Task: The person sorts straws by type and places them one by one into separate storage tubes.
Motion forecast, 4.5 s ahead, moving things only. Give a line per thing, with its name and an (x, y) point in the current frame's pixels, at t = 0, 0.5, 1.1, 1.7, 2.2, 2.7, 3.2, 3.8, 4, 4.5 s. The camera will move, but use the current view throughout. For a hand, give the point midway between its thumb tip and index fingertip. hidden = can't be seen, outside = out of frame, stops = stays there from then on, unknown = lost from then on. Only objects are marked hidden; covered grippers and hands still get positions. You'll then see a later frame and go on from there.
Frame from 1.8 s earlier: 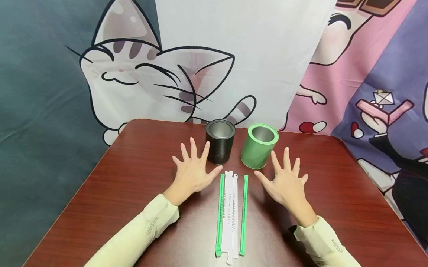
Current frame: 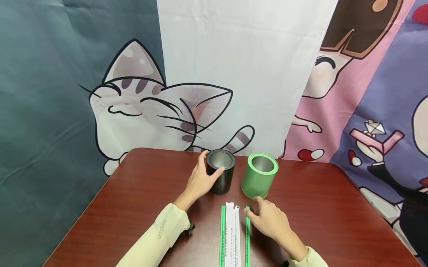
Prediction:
green wrapped straw: (247, 242) (247, 242) (248, 244) (262, 245) (268, 246) (255, 240) (252, 239) (254, 238) (253, 235) (250, 228)
right hand: (248, 205) (247, 218) (249, 218) (251, 222) (254, 220) (250, 212) (250, 212) (251, 210) (251, 208) (251, 200)

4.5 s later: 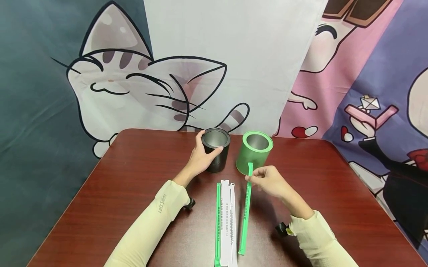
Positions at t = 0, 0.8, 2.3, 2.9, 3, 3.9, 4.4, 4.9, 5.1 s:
green wrapped straw: (247, 208) (246, 196) (255, 156) (252, 140) (251, 137) (250, 126) (246, 128) (239, 132) (236, 133)
right hand: (247, 181) (251, 171) (270, 138) (269, 124) (269, 122) (268, 115) (261, 119) (252, 123) (249, 124)

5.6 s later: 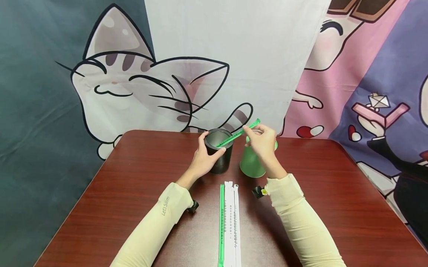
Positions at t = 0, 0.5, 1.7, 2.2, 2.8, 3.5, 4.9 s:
green wrapped straw: (234, 136) (232, 138) (226, 140) stops
right hand: (245, 128) (243, 129) (241, 128) (239, 133) (236, 141) (235, 149) (233, 168)

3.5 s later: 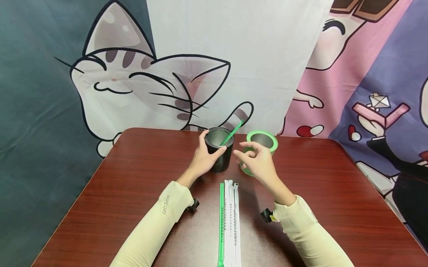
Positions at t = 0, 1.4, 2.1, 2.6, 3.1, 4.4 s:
right hand: (236, 148) (234, 167) (233, 175) (233, 178) (234, 180) (235, 194)

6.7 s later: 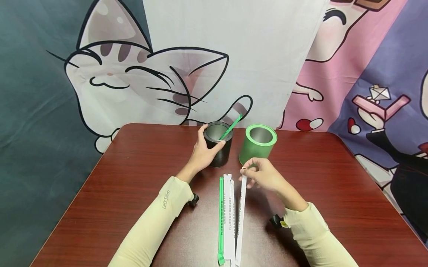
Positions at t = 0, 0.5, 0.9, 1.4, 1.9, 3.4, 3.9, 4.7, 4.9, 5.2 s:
white wrapped straw: (241, 217) (242, 214) (240, 214) (238, 212) (239, 209) (241, 170) (251, 145) (264, 128) (263, 126) (260, 126)
right hand: (242, 172) (243, 170) (243, 170) (243, 174) (244, 174) (261, 147) (282, 129) (299, 117) (297, 117) (293, 117)

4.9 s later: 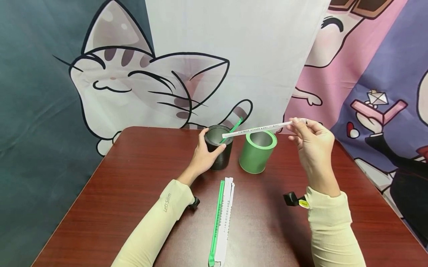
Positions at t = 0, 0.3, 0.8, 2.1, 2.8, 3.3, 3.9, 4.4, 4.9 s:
white wrapped straw: (263, 128) (260, 128) (257, 130) (244, 135) (239, 137) (236, 138) (235, 138) (233, 138) (231, 140)
right hand: (297, 120) (293, 120) (286, 120) (269, 128) (261, 132) (256, 133) (253, 133) (248, 134) (243, 137)

